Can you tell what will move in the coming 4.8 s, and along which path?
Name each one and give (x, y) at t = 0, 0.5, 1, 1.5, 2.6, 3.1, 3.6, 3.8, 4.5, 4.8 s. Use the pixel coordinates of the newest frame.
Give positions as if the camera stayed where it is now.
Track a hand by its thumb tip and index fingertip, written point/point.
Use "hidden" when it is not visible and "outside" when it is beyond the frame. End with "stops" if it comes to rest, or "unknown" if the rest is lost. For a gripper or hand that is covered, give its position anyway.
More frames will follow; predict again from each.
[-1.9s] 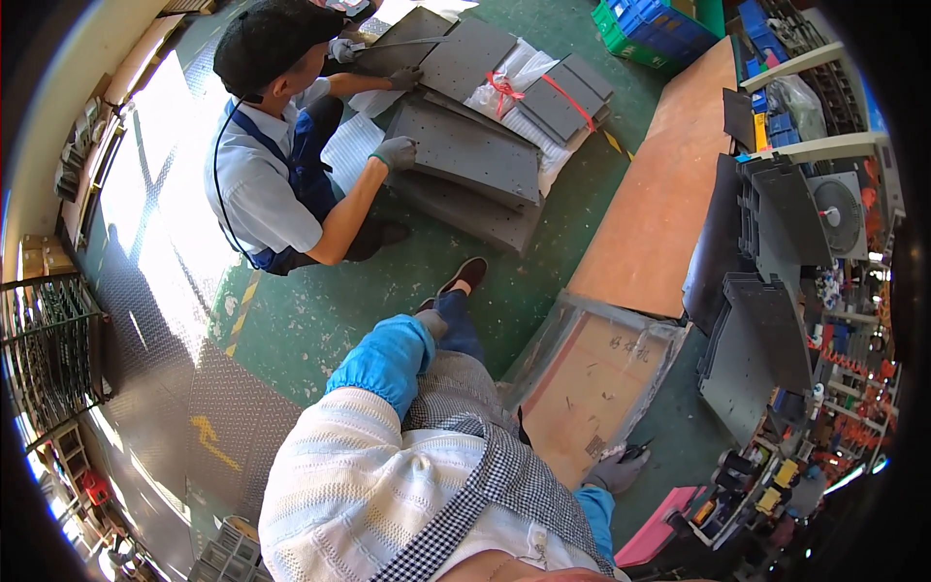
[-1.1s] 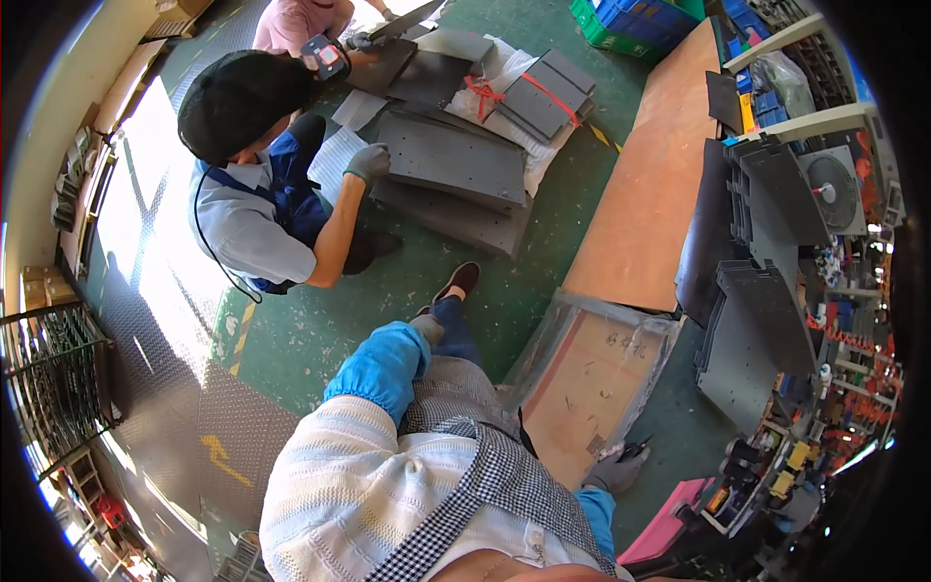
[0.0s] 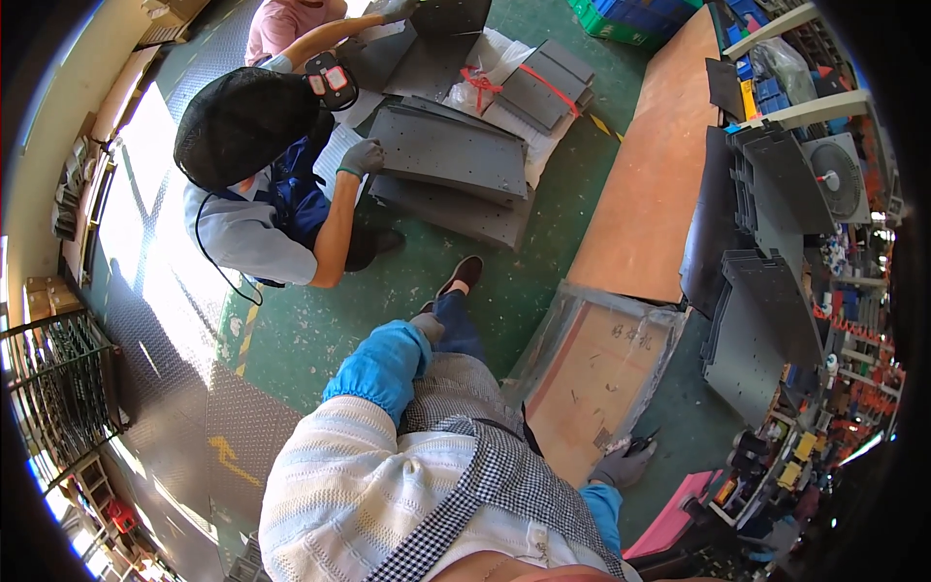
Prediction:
left hand: (439, 329)/(438, 323) (439, 329)/(438, 324) (439, 328)/(439, 323) (440, 327)/(439, 322) (439, 328)/(437, 320) (438, 329)/(437, 322) (422, 190)/(424, 188) (460, 155)/(464, 151) (444, 114)/(443, 117) (387, 88)/(406, 89)

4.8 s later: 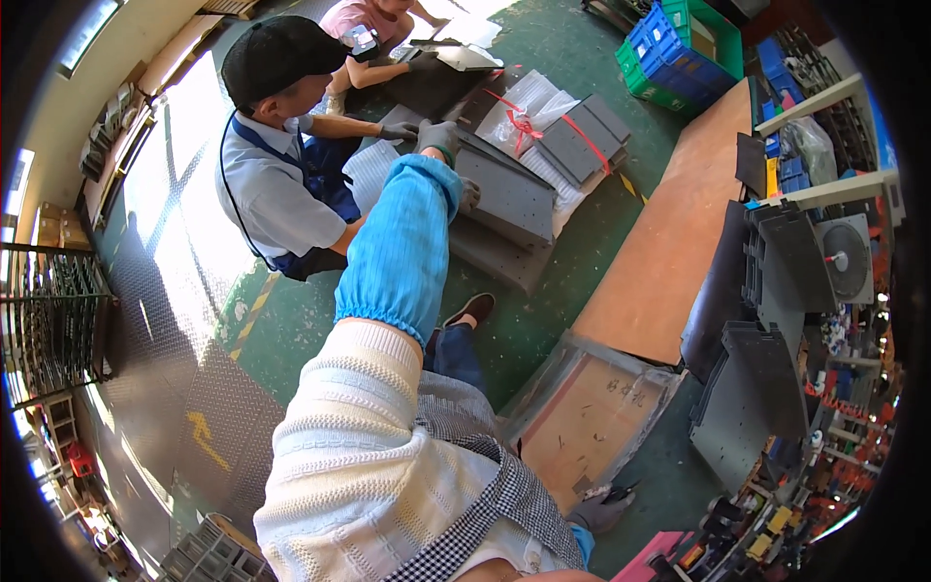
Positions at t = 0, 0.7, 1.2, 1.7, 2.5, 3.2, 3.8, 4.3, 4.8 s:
left hand: (436, 115)/(453, 120) (519, 183)/(520, 185) (476, 317)/(478, 321) (456, 347)/(458, 345) (457, 359)/(458, 356) (456, 381)/(454, 374) (453, 370)/(451, 365) stops

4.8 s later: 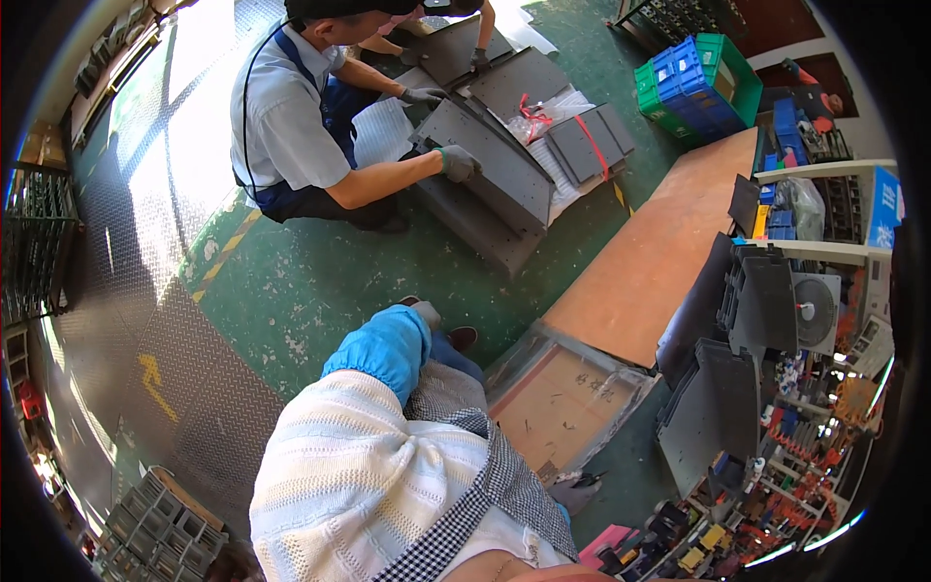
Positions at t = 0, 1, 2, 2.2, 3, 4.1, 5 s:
left hand: (432, 336)/(431, 332) (425, 322)/(424, 318) (461, 283)/(452, 269) (483, 183)/(468, 164) (458, 305)/(460, 294) (450, 363)/(448, 357) (542, 136)/(529, 127)

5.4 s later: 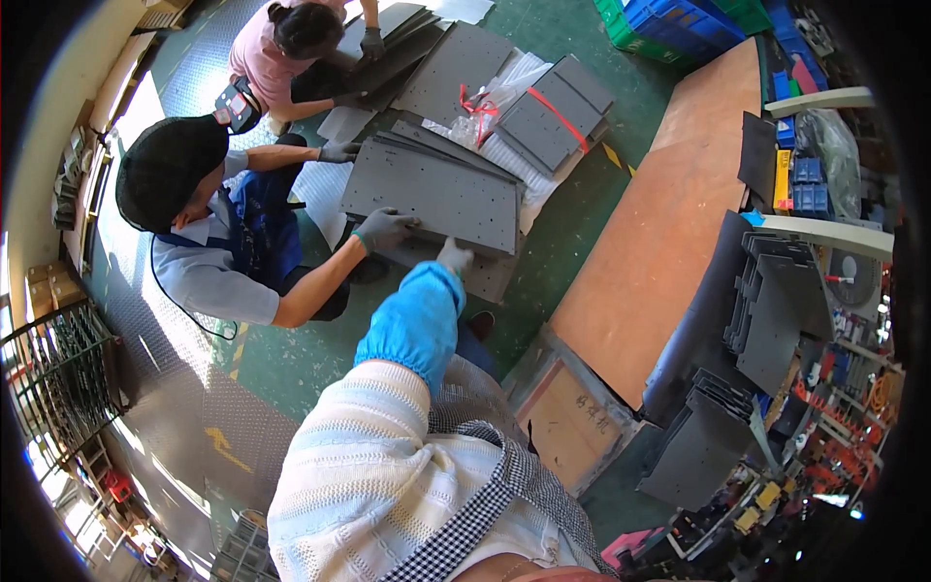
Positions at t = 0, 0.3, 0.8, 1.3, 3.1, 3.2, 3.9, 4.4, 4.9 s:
black-handled scissors: hidden hidden hidden hidden (457, 114) (456, 117) (467, 119) (546, 219) (548, 242)
left hand: (470, 252)/(456, 237) (464, 151)/(442, 136) (461, 346)/(457, 342) (432, 284)/(432, 278) (565, 268)/(564, 246) (565, 267)/(564, 246) (567, 266)/(566, 250) (572, 287)/(572, 277) (571, 282)/(570, 272)
right hand: (588, 518)/(607, 514) (592, 516)/(611, 511) (580, 509)/(598, 502) (582, 481)/(599, 473) (459, 120)/(462, 112) (460, 120)/(462, 114) (464, 131)/(471, 114) (537, 229)/(543, 212) (540, 252)/(547, 237)

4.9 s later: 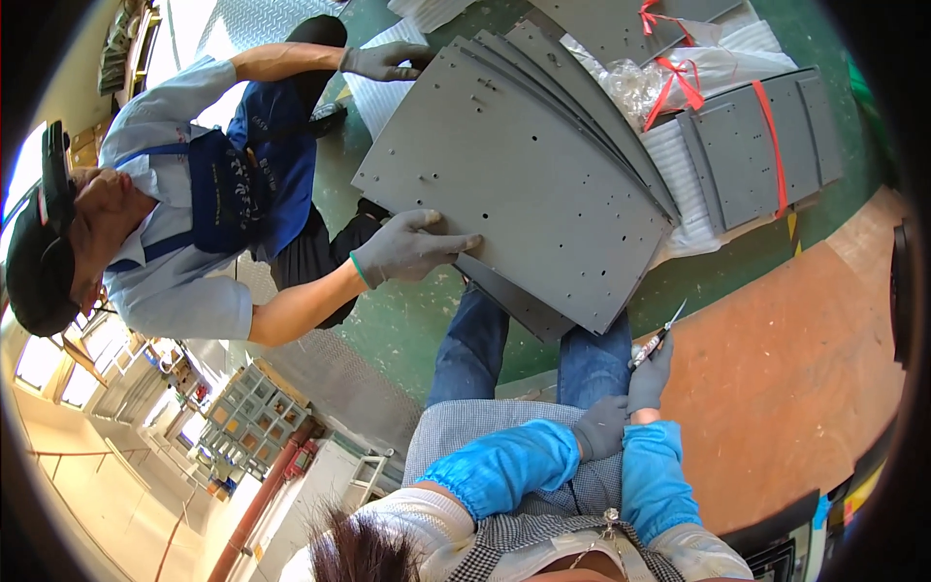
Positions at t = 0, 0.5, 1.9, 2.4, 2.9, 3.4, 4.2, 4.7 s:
black-handled scissors: (658, 339) (662, 332) (611, 369) (616, 376) (607, 385) (572, 376) (570, 385) (588, 382)
left hand: (635, 438)/(644, 425) (637, 438)/(645, 426) (495, 368)/(498, 359) (581, 386)/(586, 377) (507, 376)/(509, 368) (513, 378)/(518, 371) (509, 359)/(515, 351) (517, 366)/(520, 358)
right hand: (640, 349)/(662, 329) (640, 345)/(663, 324) (594, 385)/(610, 362) (598, 394)/(627, 371) (594, 400)/(617, 374) (555, 395)/(580, 368) (555, 400)/(580, 374) (572, 396)/(590, 371)

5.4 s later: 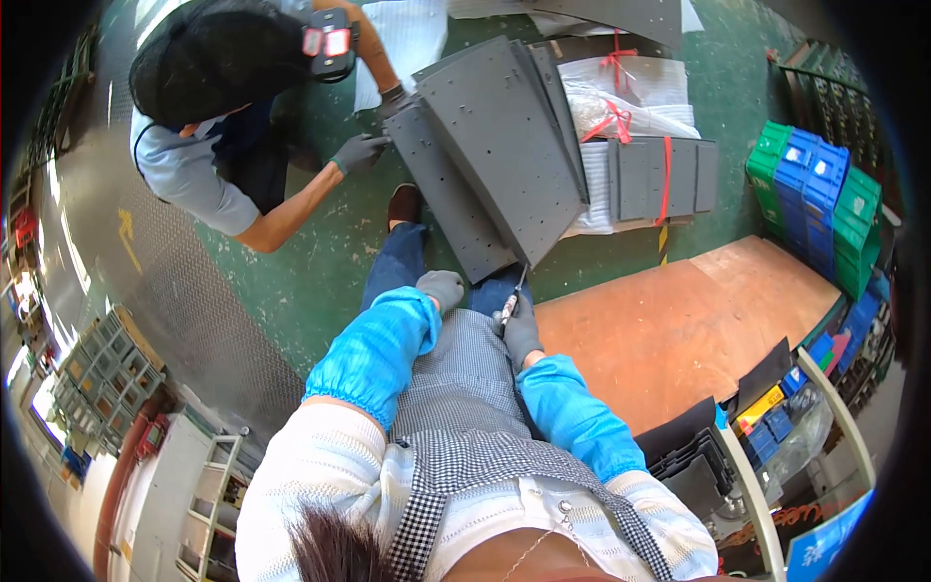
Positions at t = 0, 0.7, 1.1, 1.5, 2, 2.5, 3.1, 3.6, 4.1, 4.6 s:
black-handled scissors: (512, 301) (432, 321) (465, 350) (431, 384) (290, 357) (294, 378) (313, 397) (334, 423) (358, 492) (421, 517)
left hand: (458, 287)/(457, 286) (398, 286)/(402, 284) (390, 325)/(396, 319) (357, 343)/(364, 338) (247, 332)/(253, 326) (248, 344)/(255, 341) (247, 349)/(251, 345) (274, 355)/(281, 345) (280, 339)/(287, 331) (238, 291)/(242, 282)
right hand: (502, 310)/(510, 294) (422, 330)/(434, 314) (451, 356)/(460, 341) (420, 389)/(430, 377) (285, 355)/(301, 342) (287, 378)/(301, 367) (308, 395)/(312, 391) (333, 418)/(329, 418) (353, 490)/(367, 492) (418, 515)/(427, 516)

